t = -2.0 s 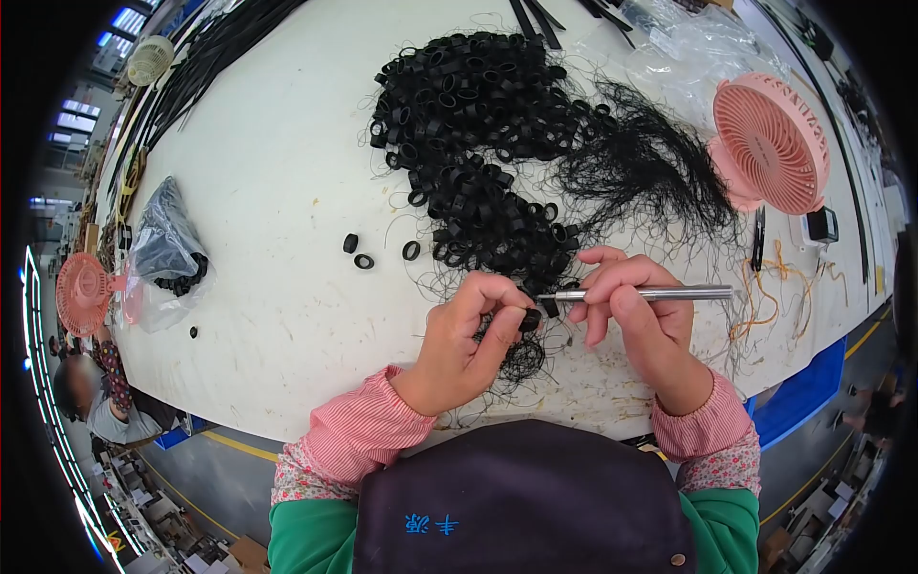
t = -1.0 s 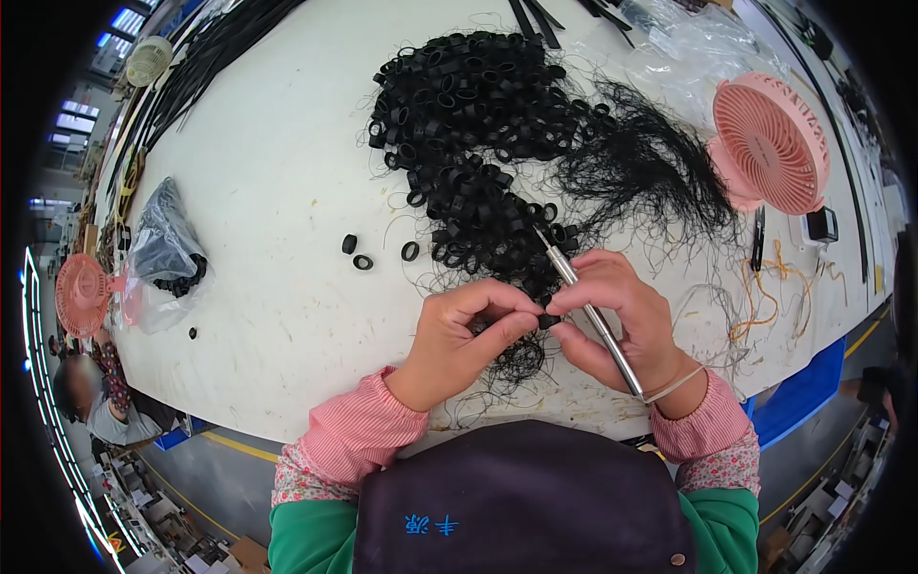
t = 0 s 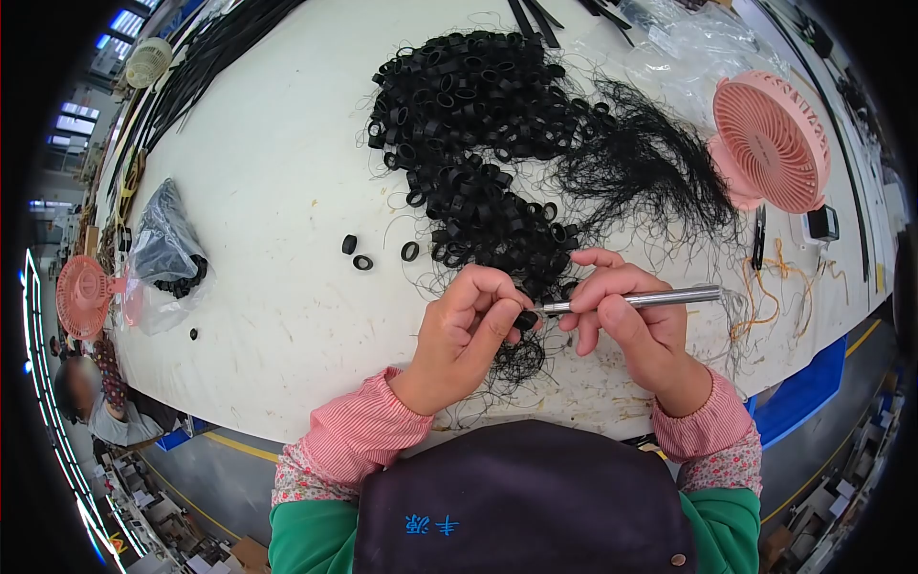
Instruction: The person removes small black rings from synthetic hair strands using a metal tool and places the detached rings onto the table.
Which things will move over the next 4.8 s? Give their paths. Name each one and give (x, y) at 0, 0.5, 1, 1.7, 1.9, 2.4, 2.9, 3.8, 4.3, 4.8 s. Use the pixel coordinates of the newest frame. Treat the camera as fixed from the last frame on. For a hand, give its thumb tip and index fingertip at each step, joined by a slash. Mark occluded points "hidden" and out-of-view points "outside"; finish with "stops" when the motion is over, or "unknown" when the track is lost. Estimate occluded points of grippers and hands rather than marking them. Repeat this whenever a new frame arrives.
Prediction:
silver metal craft knife: (628, 300) (583, 309) (596, 294) (605, 287) (593, 297) (639, 289) (625, 303) (587, 306) (588, 314) (631, 300)
small black ring: (526, 320) (530, 323) (546, 311) (554, 306) (545, 316) (508, 285) (513, 291) (550, 312) (547, 323) (533, 306)
left hand: (511, 307)/(510, 296) (515, 310)/(517, 299) (527, 326)/(533, 319) (526, 324)/(521, 294) (531, 326)/(530, 307) (495, 290)/(497, 276) (499, 292)/(501, 284) (523, 325)/(532, 298) (530, 325)/(544, 294) (519, 307)/(520, 308)
right hand: (604, 308)/(577, 308) (553, 328)/(557, 294) (559, 322)/(560, 267) (568, 316)/(569, 257) (561, 324)/(558, 273) (620, 298)/(595, 273) (603, 313)/(573, 302) (550, 333)/(554, 287) (557, 332)/(559, 306) (609, 311)/(590, 291)

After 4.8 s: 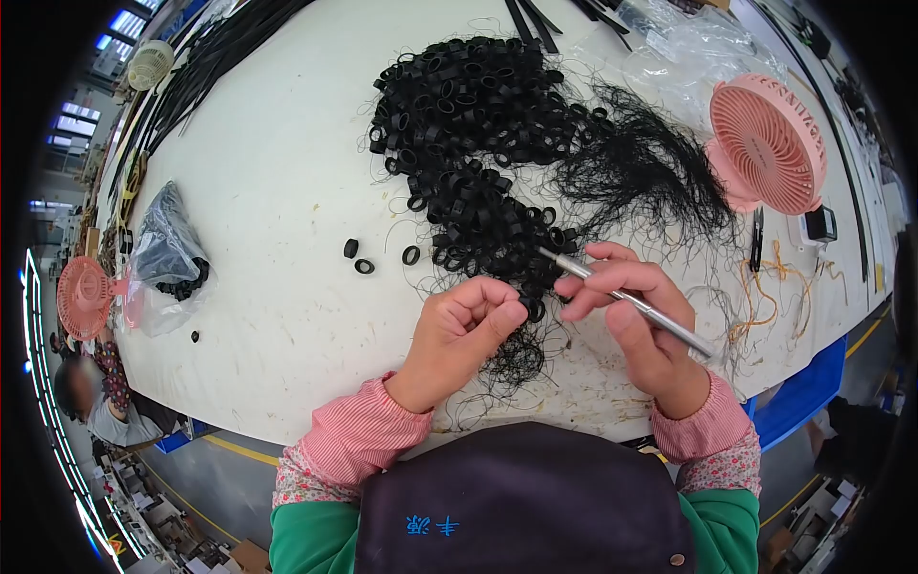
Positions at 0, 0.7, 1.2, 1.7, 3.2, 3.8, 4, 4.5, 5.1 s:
silver metal craft knife: (628, 301) (629, 305) (638, 295) (639, 292) (592, 310) (578, 318) (584, 315) (580, 316) (575, 321)
small black ring: (532, 309) (530, 307) (452, 274) (382, 245) stops
left hand: (519, 310)/(520, 311) (510, 302)/(513, 310) (400, 263)/(398, 260) (511, 318)/(530, 314) (530, 325)/(534, 307) (519, 311)/(521, 300) (524, 315)/(529, 293) (514, 318)/(528, 304) (524, 325)/(528, 308)
right hand: (607, 312)/(588, 293) (605, 310)/(581, 308) (620, 298)/(591, 289) (626, 292)/(593, 282) (560, 325)/(566, 303) (549, 332)/(554, 311) (556, 327)/(559, 304) (560, 320)/(558, 301) (562, 322)/(555, 306)

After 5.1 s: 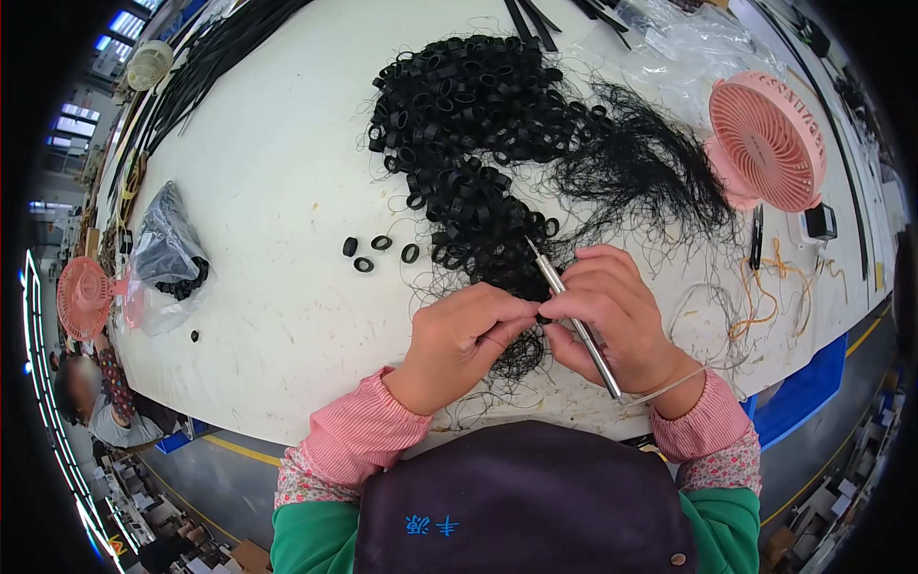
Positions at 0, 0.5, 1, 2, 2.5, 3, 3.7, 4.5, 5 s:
silver metal craft knife: (575, 319) (578, 319) (633, 299) (599, 304) (590, 304) (578, 308) (623, 299) (603, 288) (595, 289)
small black ring: (544, 317) (538, 319) (522, 315) (527, 316) (547, 310) (525, 318) (522, 318) (551, 300) (546, 312)
left hand: (524, 322)/(528, 305) (526, 314)/(529, 308) (508, 301)/(512, 293) (513, 304)/(516, 296) (524, 316)/(531, 292) (511, 302)/(515, 295) (508, 303)/(510, 295) (523, 320)/(527, 313) (532, 329)/(531, 304)
right hand: (562, 320)/(554, 304) (552, 327)/(554, 310) (621, 303)/(592, 300) (563, 325)/(566, 296) (564, 314)/(562, 291) (556, 319)/(553, 297) (603, 305)/(578, 306) (562, 314)/(569, 264) (563, 322)/(567, 268)

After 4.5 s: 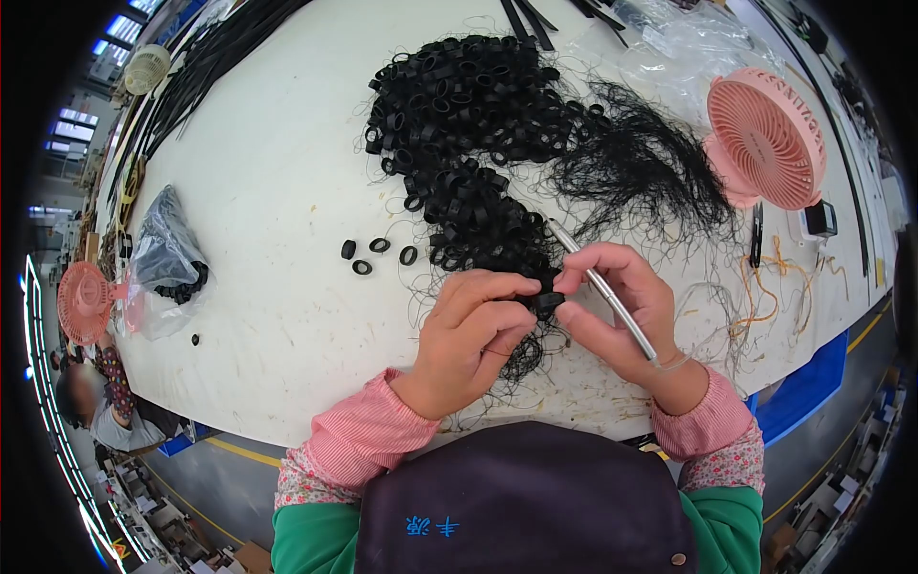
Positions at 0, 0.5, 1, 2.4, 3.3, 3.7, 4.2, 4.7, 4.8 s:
silver metal craft knife: (601, 288) (593, 290) (617, 280) (620, 303) (583, 306) (581, 317) (624, 295) stops
small black ring: (549, 301) (544, 313) (517, 300) (509, 294) (545, 317) (543, 322) (522, 300) stops
left hand: (521, 321)/(525, 315) (531, 331)/(529, 305) (501, 300)/(505, 291) (498, 296)/(498, 285) (527, 332)/(531, 309) (536, 339)/(546, 301) (511, 307)/(512, 304) stops
right hand: (560, 315)/(566, 265) (561, 323)/(564, 270) (593, 288)/(587, 248) (597, 311)/(575, 303) (549, 334)/(551, 290) (553, 325)/(557, 312) (610, 306)/(590, 281) (613, 307)/(586, 301) (613, 307)/(586, 301)

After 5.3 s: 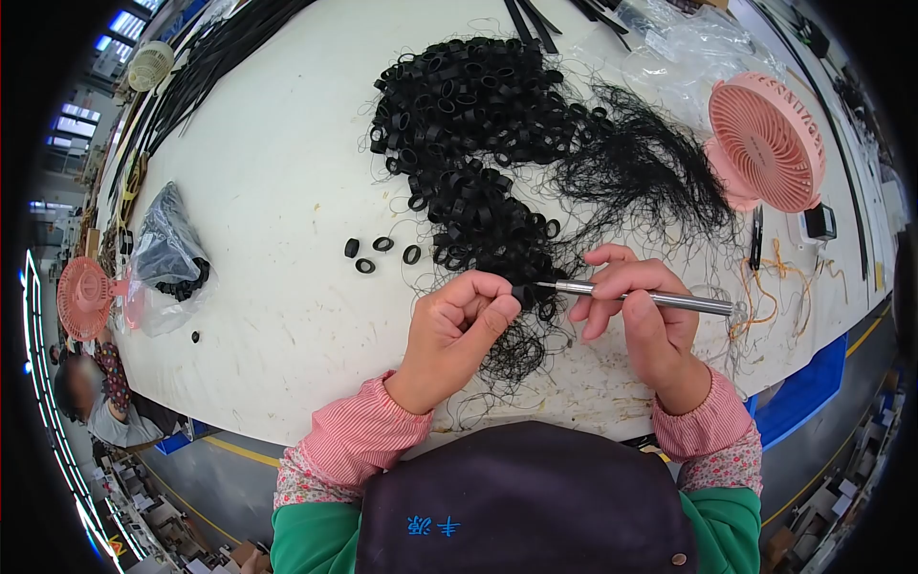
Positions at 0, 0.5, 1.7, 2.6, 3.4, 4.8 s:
silver metal craft knife: (638, 296) (633, 301) (594, 296) (600, 292) (584, 310) (583, 308)
small black ring: (524, 296) (525, 296) hidden (387, 251) stops
left hand: (510, 302)/(509, 302) (509, 302)/(511, 302) (459, 279)/(453, 267) (514, 309)/(516, 290) (527, 326)/(521, 321) (524, 318)/(530, 310)
right hand: (626, 305)/(597, 293) (616, 308)/(590, 302) (566, 308)/(566, 287) (573, 299)/(572, 280) (551, 337)/(553, 305) (554, 324)/(559, 299)

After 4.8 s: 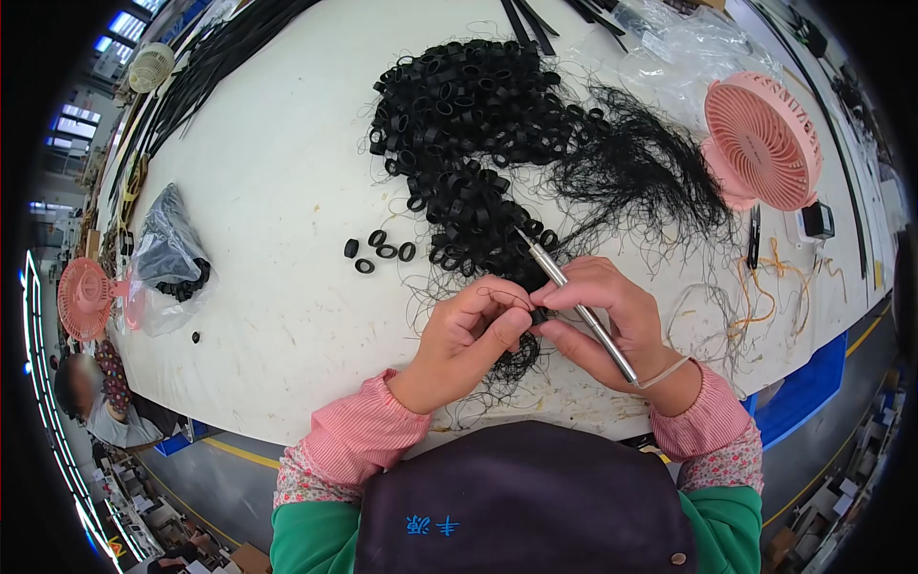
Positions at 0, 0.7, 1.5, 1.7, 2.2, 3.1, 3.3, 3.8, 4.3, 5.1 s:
silver metal craft knife: (579, 306) (594, 297) (579, 308) (577, 312) (629, 296) (592, 301) (575, 308) (585, 312) (583, 312) (629, 300)
small black ring: (539, 316) (550, 302) (540, 312) (538, 316) (520, 316) (526, 320) (536, 318) (544, 314) (543, 311) (519, 313)
left hand: (521, 316)/(527, 308) (518, 321)/(507, 256) (520, 313)/(525, 303) (520, 311)/(524, 301) (504, 303)/(505, 294) (511, 307)/(512, 297) (519, 311)/(520, 296) (526, 317)/(528, 295) (530, 323)/(531, 295) (504, 298)/(508, 291)
right hand: (551, 322)/(556, 297) (559, 311)/(569, 281) (551, 320)/(553, 293) (550, 324)/(552, 304) (623, 298)/(585, 299) (557, 322)/(560, 294) (552, 324)/(549, 300) (563, 315)/(559, 297) (559, 315)/(555, 298) (610, 309)/(584, 298)

